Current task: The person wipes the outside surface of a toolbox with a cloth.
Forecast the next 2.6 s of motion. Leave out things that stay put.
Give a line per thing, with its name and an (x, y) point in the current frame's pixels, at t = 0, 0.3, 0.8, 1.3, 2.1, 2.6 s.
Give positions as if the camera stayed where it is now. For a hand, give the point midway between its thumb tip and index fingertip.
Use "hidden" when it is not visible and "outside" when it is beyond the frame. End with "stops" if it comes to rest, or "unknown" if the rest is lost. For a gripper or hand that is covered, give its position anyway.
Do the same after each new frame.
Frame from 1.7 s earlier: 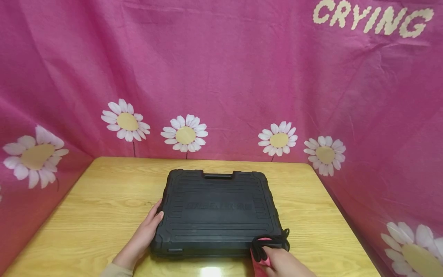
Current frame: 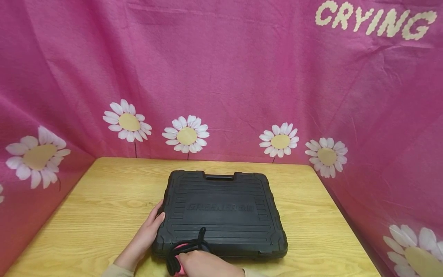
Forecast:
pink cloth with black trim: (183, 255) (179, 255) (172, 256) (170, 256) (187, 254) (209, 244)
right hand: (181, 270) (179, 270) (173, 270) (172, 271) (192, 258) (220, 232)

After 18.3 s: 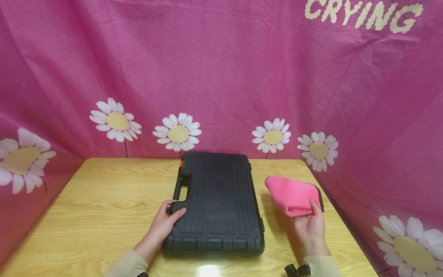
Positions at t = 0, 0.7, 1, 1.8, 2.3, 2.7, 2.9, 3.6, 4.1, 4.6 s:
pink cloth with black trim: hidden hidden (305, 207) (275, 232) (272, 239) (255, 249) (245, 249) (211, 247) (193, 249) (184, 251)

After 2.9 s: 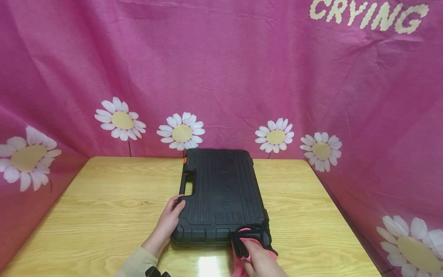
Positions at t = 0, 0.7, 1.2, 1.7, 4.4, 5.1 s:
pink cloth with black trim: (249, 249) (215, 246) (197, 248) (188, 249) hidden (298, 198)
left hand: (188, 195) (189, 195) (189, 195) (189, 195) (185, 196) (189, 209)
right hand: (241, 249) (210, 248) (195, 254) (189, 256) unknown

